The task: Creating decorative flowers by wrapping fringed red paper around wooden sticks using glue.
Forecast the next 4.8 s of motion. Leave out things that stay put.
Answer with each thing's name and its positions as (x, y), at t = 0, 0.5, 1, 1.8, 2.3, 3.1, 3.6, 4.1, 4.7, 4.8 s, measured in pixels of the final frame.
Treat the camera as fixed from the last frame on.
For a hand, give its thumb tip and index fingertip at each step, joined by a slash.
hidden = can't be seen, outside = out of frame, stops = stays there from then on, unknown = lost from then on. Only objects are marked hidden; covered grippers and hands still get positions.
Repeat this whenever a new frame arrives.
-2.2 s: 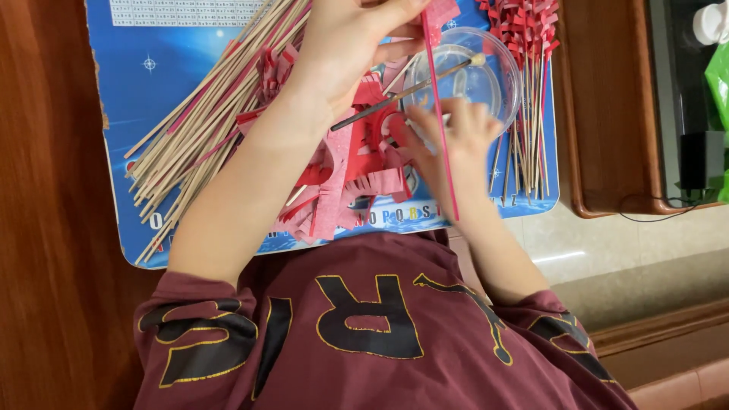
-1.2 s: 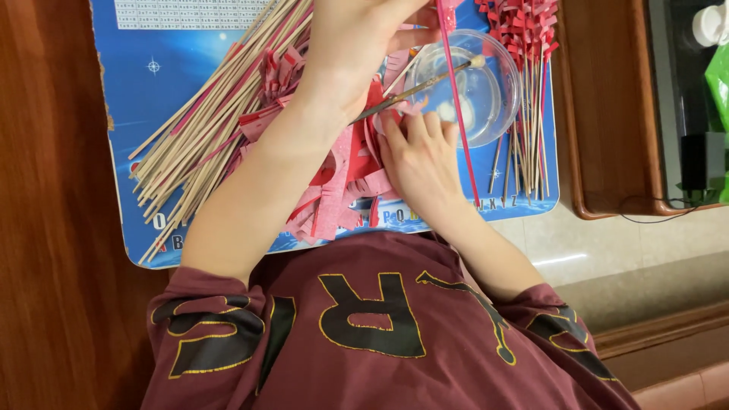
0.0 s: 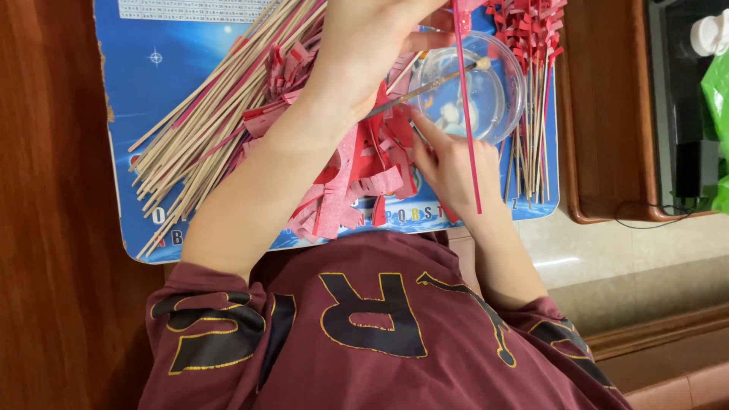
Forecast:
pink stick with red paper fringe: (462, 74) (473, 71) (492, 68) (513, 73) (514, 78) (517, 81) (507, 78) (517, 74) stops
left hand: outside outside outside (506, 41)/(528, 41) (508, 53)/(533, 42) (514, 72)/(531, 60) (507, 54)/(519, 39) (510, 62)/(530, 54) (514, 78)/(534, 73) (514, 72)/(532, 64)
right hand: (417, 140)/(415, 114) (473, 123)/(485, 110) (488, 121)/(493, 104) (500, 133)/(485, 121) (502, 147)/(470, 138) (506, 160)/(464, 158) (497, 141)/(474, 133) (505, 148)/(472, 153) (512, 152)/(473, 158) (531, 136)/(487, 126)

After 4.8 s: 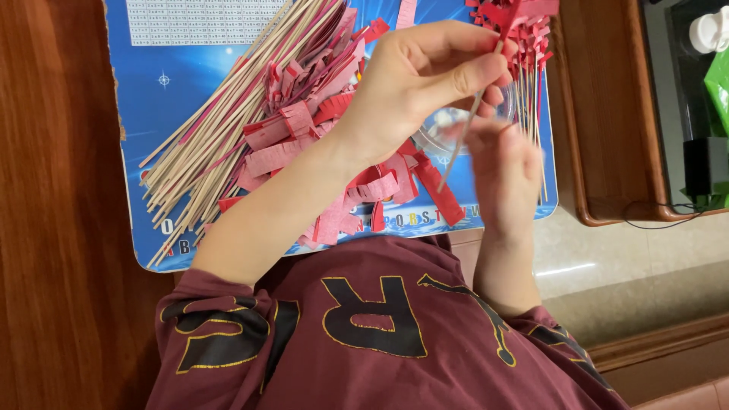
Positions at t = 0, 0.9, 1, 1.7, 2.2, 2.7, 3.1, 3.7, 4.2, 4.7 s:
pink stick with red paper fringe: (491, 68) (506, 76) (506, 76) (473, 71) (600, 64) (550, 91) (542, 82) hidden hidden hidden
left hand: (486, 67)/(504, 58) (509, 94)/(508, 72) (507, 98)/(506, 74) (492, 65)/(476, 58) (482, 136)/(487, 117) (467, 100)/(478, 90) (405, 27)/(405, 18) (281, 28)/(273, 18) (278, 31)/(279, 29) outside
right hand: (514, 130)/(471, 122) (584, 140)/(566, 89) (587, 141)/(563, 95) (464, 129)/(479, 117) (583, 116)/(589, 117) (554, 121)/(559, 120) (541, 117)/(550, 116) (559, 118)/(558, 119) (559, 120)/(554, 118) (539, 119)/(535, 116)

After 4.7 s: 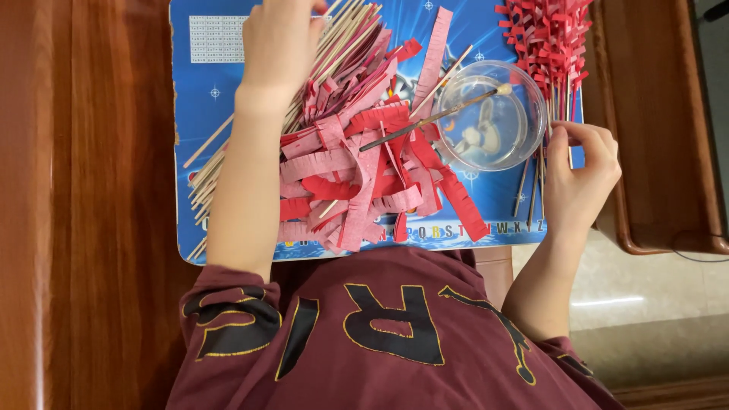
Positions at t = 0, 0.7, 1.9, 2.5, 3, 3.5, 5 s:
plain wooden stick: (262, 87) hidden (338, 35) (632, 167) (612, 156) (599, 165) (587, 151)
left hand: (325, 21)/(320, 9) (311, 43)/(311, 37) (449, 67)/(450, 45) (460, 79)/(452, 80) (411, 51)/(411, 52) (435, 16)/(431, 16) (353, 141)/(334, 160)
right hand: (560, 134)/(556, 130) (559, 133)/(554, 128) (526, 150)/(519, 142) (662, 159)/(624, 154) (579, 124)/(555, 129) (578, 138)/(551, 143) (592, 151)/(577, 139)

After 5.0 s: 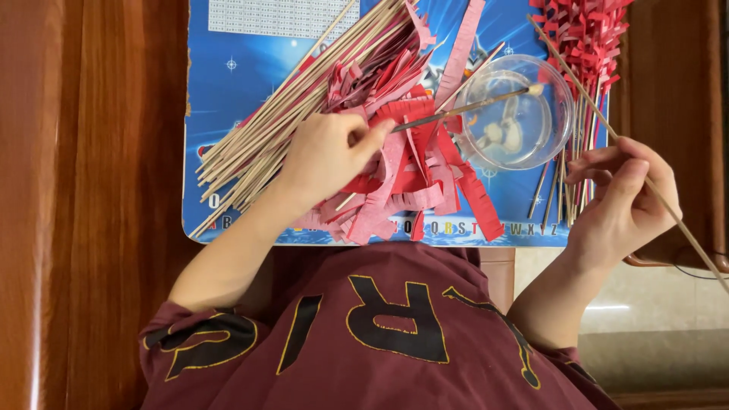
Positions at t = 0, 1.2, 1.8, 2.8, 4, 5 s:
plain wooden stick: (632, 159) (632, 160) (635, 161) (649, 166) (609, 195) (614, 114)
fringed red paper strip: hidden (336, 75) (347, 50) (331, 32) (565, 208) (563, 217)
left hand: (389, 126)/(365, 144) (347, 58)/(331, 49) (365, 62)/(348, 17) (310, 76)/(308, 2) (538, 202)/(563, 185) (532, 208)/(550, 197)
right hand: (638, 160)/(623, 146) (642, 158)/(618, 149) (646, 162)/(622, 147) (653, 160)/(625, 145) (616, 215)/(597, 157) (542, 218)/(558, 206)

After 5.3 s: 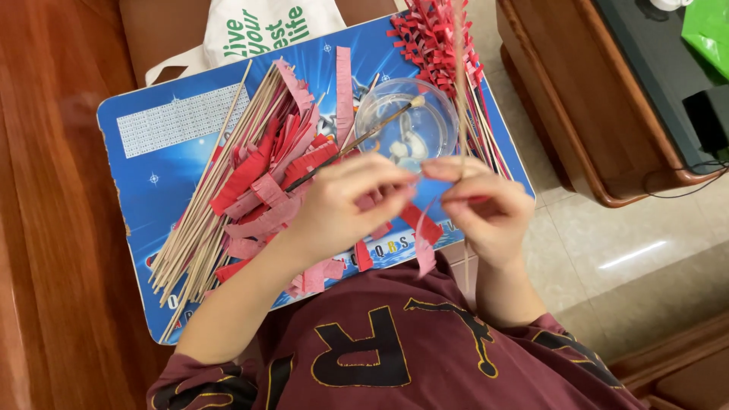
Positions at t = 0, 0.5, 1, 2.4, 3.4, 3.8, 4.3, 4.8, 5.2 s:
plain wooden stick: (462, 125) (443, 151) (446, 126) (388, 122) (389, 122) (380, 125) (386, 124) (380, 126) (380, 130)
fringed red paper strip: (419, 222) (431, 191) (353, 75) (372, 63) (376, 92) (367, 112) (373, 94) (368, 113) (358, 114)
left hand: (410, 204)/(413, 184) (436, 203)/(436, 175) (323, 34)/(325, 30) (303, 41)/(318, 27) (301, 49)/(311, 31) (309, 65)/(316, 50) (302, 59)/(313, 42) (302, 65)/(314, 39) (301, 52)/(317, 35)
right hand: (442, 207)/(448, 197) (434, 195)/(436, 176) (451, 178)/(454, 153) (425, 187)/(427, 159) (436, 188)/(433, 167) (434, 193)/(430, 166) (437, 191)/(433, 163) (435, 192)/(426, 169) (428, 190)/(416, 167)

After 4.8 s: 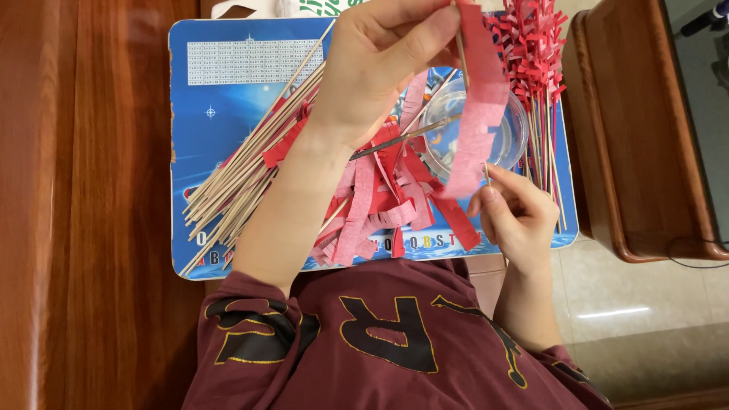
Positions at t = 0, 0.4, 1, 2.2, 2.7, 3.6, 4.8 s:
fringed red paper strip: (486, 91) (468, 91) (464, 87) (461, 83) (473, 100) (483, 85) (489, 87)
left hand: (441, 24)/(459, 2) (437, 12)/outside (434, 12)/outside (439, 11)/outside (438, 20)/(460, 23) (440, 9)/outside (445, 17)/(458, 11)
right hand: (489, 193)/(488, 168) (484, 189)/(479, 164) (481, 187)/(478, 164) (475, 177)/(473, 158) (482, 188)/(471, 171) (478, 174)/(475, 168) (481, 179)/(465, 163)

